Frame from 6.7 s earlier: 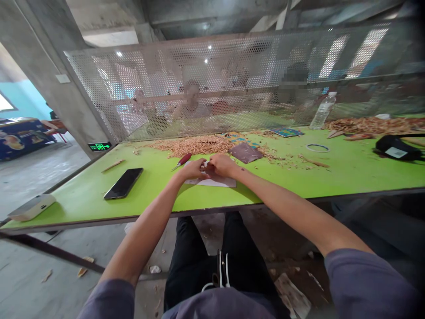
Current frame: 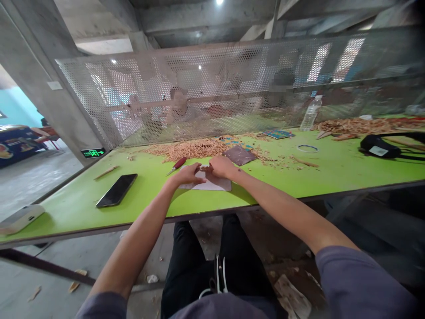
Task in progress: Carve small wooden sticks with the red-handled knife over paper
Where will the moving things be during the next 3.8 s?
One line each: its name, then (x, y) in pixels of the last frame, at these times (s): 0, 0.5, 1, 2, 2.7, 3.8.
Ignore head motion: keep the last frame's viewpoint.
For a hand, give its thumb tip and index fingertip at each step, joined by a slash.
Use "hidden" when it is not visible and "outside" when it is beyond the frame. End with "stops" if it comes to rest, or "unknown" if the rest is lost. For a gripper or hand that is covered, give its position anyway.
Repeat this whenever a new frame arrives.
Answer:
carved wooden stick: (206, 169) (205, 174) (206, 170) (213, 163) (211, 167) (213, 156)
right hand: (210, 171)/(213, 171) (208, 173)/(212, 173) (210, 172)/(213, 172) (209, 161)/(212, 164) (204, 158)/(206, 160) (210, 155)/(212, 158)

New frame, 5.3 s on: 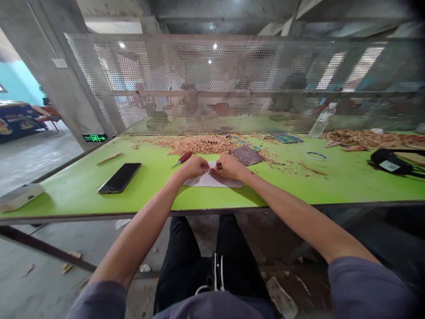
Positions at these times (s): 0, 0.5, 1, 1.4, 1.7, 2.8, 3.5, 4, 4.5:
left hand: (206, 170)/(209, 171) (211, 180)/(210, 167) stops

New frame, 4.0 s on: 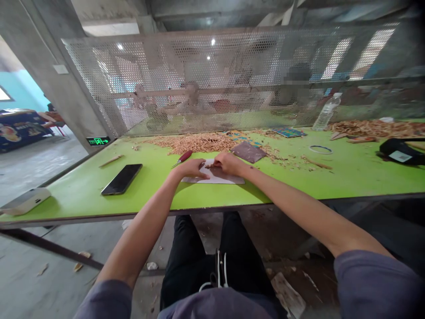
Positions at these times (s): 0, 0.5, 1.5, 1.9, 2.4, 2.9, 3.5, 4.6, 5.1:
left hand: (209, 178)/(204, 168) (209, 178)/(205, 168) (210, 179)/(207, 169) (209, 179)/(206, 169) (209, 179)/(206, 168) (209, 178)/(206, 167) (209, 179)/(207, 167) (208, 180)/(208, 159) (208, 180)/(208, 161)

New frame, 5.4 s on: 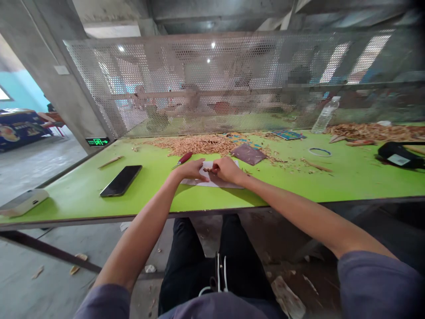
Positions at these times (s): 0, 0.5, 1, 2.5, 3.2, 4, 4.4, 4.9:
carved wooden stick: (210, 170) (210, 172) (211, 170) (222, 160) (221, 162) stops
left hand: (208, 181)/(208, 161) (208, 181)/(207, 161) (208, 181)/(209, 161) (216, 158)/(214, 159) (216, 152)/(212, 159) (215, 149)/(213, 159) (217, 153)/(215, 159) (219, 158)/(217, 158)
right hand: (216, 168)/(215, 170) (215, 168)/(214, 170) (215, 169)/(216, 171) (215, 151)/(214, 147) stops

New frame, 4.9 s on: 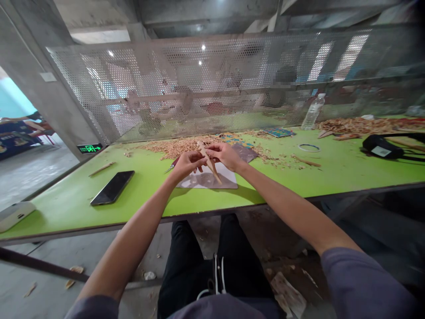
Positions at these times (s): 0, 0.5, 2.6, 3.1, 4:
carved wooden stick: (210, 163) (212, 161) (204, 172) stops
right hand: (204, 153)/(204, 152) (205, 156)/(202, 151) (205, 170)/(207, 174) (206, 170)/(206, 170) (207, 170)/(207, 174)

